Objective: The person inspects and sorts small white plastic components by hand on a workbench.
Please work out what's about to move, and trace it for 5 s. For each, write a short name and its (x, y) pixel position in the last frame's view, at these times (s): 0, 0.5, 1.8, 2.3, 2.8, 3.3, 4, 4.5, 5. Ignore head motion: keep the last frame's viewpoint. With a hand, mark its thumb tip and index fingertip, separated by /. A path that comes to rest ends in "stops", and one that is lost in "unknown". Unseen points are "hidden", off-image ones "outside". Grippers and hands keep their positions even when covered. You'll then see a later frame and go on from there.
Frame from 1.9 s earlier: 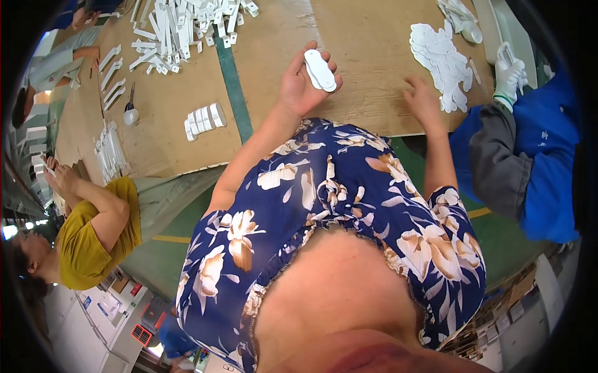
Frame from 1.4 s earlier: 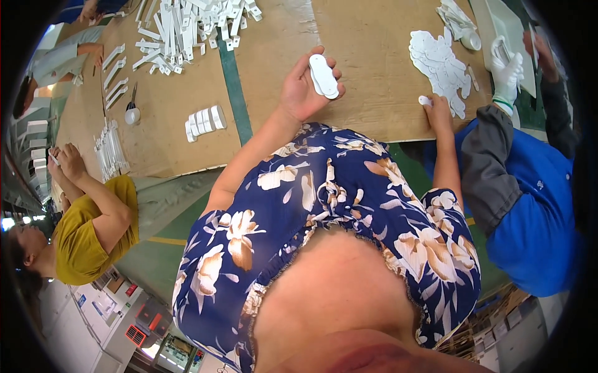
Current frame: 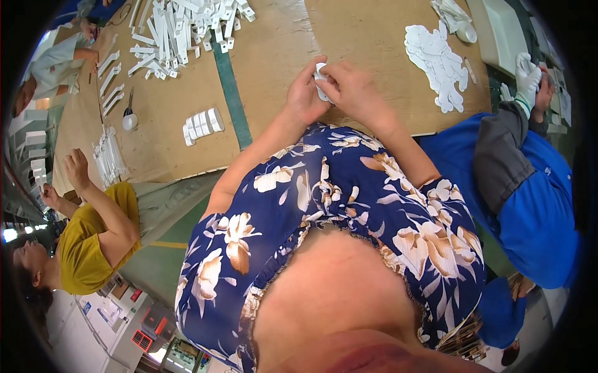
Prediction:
stack of white oval plastic plates: (321, 81) (322, 77) (308, 76) (321, 74) (320, 76) (314, 75) (307, 78) (317, 70) (312, 65)
white oval plastic plate: hidden hidden (395, 50) (326, 68) (320, 75) (314, 74) (307, 77) (319, 69) hidden
white oval plastic plate: hidden hidden hidden hidden hidden hidden hidden (373, 27) (314, 63)
left hand: (312, 62)/(325, 58) (306, 57)/(319, 51) (291, 57)/(302, 49) (307, 54)/(318, 50) (304, 55)/(317, 49) (296, 56)/(310, 48) (289, 60)/(302, 51) (300, 50)/(312, 45) (295, 49)/(306, 43)
right hand: (327, 78)/(327, 68) (427, 66)/(430, 56) (398, 54)/(395, 53) (338, 76)/(337, 64) (407, 55)/(408, 48) (408, 55)/(408, 50) (418, 37)/(420, 37) (383, 37)/(378, 36) (327, 72)/(326, 62)

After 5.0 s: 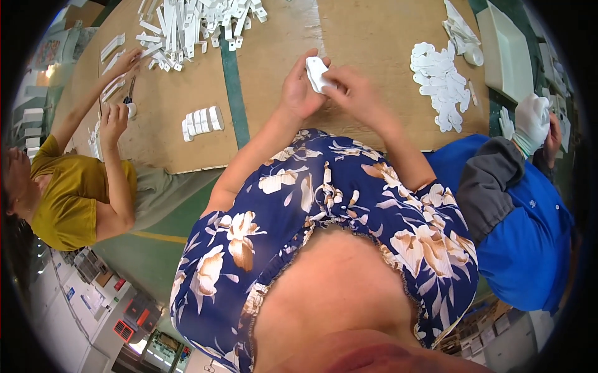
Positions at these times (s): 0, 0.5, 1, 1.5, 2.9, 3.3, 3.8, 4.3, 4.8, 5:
stack of white oval plastic plates: (318, 75) (316, 74) (316, 78) (318, 79) (317, 81) (318, 83) (322, 105) (318, 119) (272, 88) (272, 73)
white oval plastic plate: hidden hidden hidden (366, 52) (315, 74) hidden hidden hidden hidden hidden
white oval plastic plate: hidden hidden hidden (377, 52) (339, 69) (316, 78) hidden hidden hidden hidden
left hand: (302, 56)/(314, 52) (301, 54)/(312, 48) (298, 58)/(312, 51) (301, 59)/(316, 53) (298, 57)/(313, 54) (301, 63)/(315, 58) (327, 105)/(332, 81) (322, 132)/(327, 105) (280, 96)/(265, 69) (277, 80)/(262, 57)
right hand: (332, 83)/(332, 73) (430, 62)/(427, 52) (422, 63)/(421, 59) (376, 54)/(373, 55) (348, 66)/(340, 66) (340, 82)/(339, 74) (335, 92)/(329, 79) (322, 122)/(316, 114) (281, 91)/(271, 85) (279, 74)/(271, 68)

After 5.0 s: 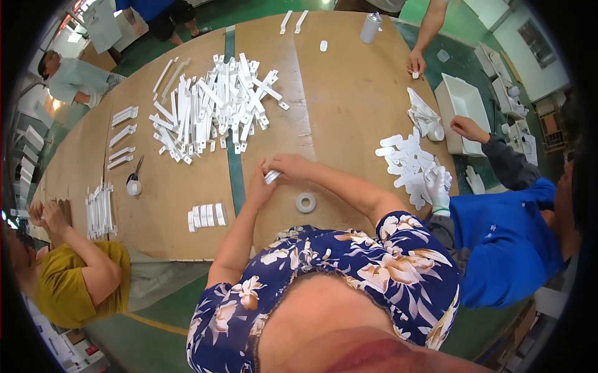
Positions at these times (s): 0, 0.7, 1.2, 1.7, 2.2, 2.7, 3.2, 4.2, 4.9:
stack of white oval plastic plates: (272, 176) (276, 175) (277, 177) (275, 177) (276, 178) (278, 177) (278, 177) (278, 177) (280, 186)
left hand: (276, 182)/(263, 160) (279, 182)/(273, 168) (278, 183)/(273, 167) (277, 184)/(271, 168) (279, 182)/(271, 165) (277, 183)/(273, 172) (279, 183)/(274, 170) (276, 184)/(271, 174) (279, 193)/(274, 183)
right hand: (278, 177)/(272, 171) (284, 176)/(279, 169) (281, 175)/(279, 170) (279, 174)/(277, 171) (280, 174)/(279, 170) (283, 174)/(283, 170) (282, 175)/(282, 172) (295, 155)/(288, 147) (334, 61)/(331, 49)

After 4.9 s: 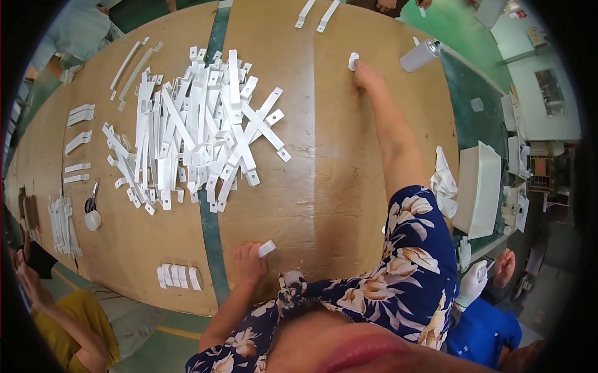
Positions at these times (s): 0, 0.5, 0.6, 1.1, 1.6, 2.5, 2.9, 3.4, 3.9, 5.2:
stack of white oval plastic plates: (266, 248) (264, 244) (268, 240) (263, 232) (262, 237) (265, 238) (271, 266) (288, 308) (271, 304) (277, 277)
white oval plastic plate: (353, 62) (368, 68) stops
roll of clear tape: (293, 279) (293, 279) (293, 279) (293, 279) (293, 279) (293, 279) (293, 279) (293, 279) (293, 279) (302, 296)
left hand: (265, 255)/(259, 245) (264, 251)/(259, 240) (265, 248)/(260, 238) (263, 237)/(256, 229) (264, 241)/(257, 232) (263, 243)/(260, 234) (271, 276)/(267, 262) (286, 314)/(282, 301) (270, 310)/(274, 300) (277, 285)/(279, 274)
right hand: (358, 82)/(358, 64) (371, 88)/(376, 73) (372, 97)/(372, 81) (271, 235)/(267, 224) (268, 234)/(267, 229) (277, 238)/(269, 234) (282, 270)/(277, 261) (296, 317)/(289, 306) (311, 271)/(312, 261) (304, 295)/(301, 278)

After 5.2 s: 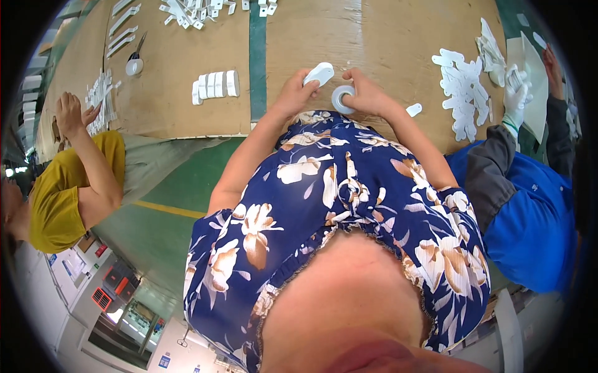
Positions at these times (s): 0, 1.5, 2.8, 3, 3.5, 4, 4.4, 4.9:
stack of white oval plastic plates: (318, 76) (316, 69) (317, 60) (330, 80) (316, 99) (312, 112) (319, 112) (318, 113)
roll of clear tape: (344, 99) (324, 82) (337, 81) (354, 96) (345, 112) (347, 117) (349, 120) (349, 122)
left hand: (318, 82)/(320, 75) (317, 75)/(315, 62) (318, 73)/(313, 57) (328, 81)/(321, 66) (329, 94)/(318, 84) (326, 111)/(323, 95) (338, 115)/(329, 101) (336, 116)/(323, 104)
right hand: (346, 97)/(344, 79) (336, 76)/(326, 67) (326, 68)/(328, 71) (338, 83)/(335, 80) (335, 95)/(336, 97) (335, 96)/(334, 102) (335, 99)/(336, 104) (336, 106)/(335, 107)

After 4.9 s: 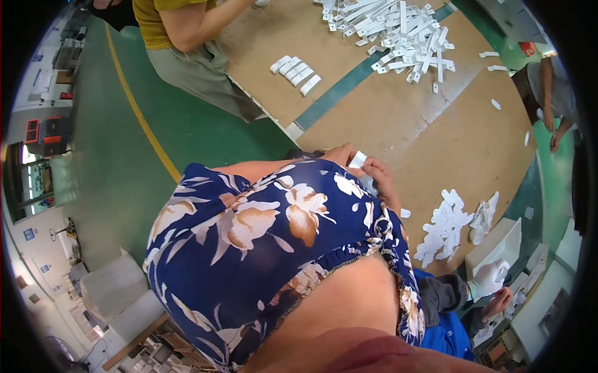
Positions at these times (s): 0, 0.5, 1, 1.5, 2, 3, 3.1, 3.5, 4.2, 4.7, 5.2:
stack of white oval plastic plates: (358, 161) (333, 151) (300, 94) (265, 50) (276, 58) (292, 62) stops
roll of clear tape: (369, 185) (378, 198) (387, 146) (396, 143) stops
white oval plastic plate: (405, 214) (405, 214) (405, 214) (405, 214) (405, 214) (398, 203) (397, 202) (413, 187) (408, 158) (397, 155) (389, 154)
left hand: (359, 175)/(356, 160) (343, 159)/(336, 157) (309, 99)/(307, 96) (269, 55)/(262, 48) (275, 56)/(271, 52) (361, 126)/(364, 121) (363, 130)/(367, 125) (397, 158)/(401, 152) (408, 129)/(419, 158) (403, 141)/(407, 156) (393, 142)/(398, 154)
right hand: (366, 168)/(364, 168) (373, 179)/(372, 182) (389, 135)/(390, 136) (402, 152)/(403, 151) (393, 195)/(395, 192) (396, 205)/(406, 206) (395, 204)/(405, 206) (421, 188)/(420, 188) (422, 187)/(421, 185) (406, 193)/(407, 194) (442, 187)/(443, 184)

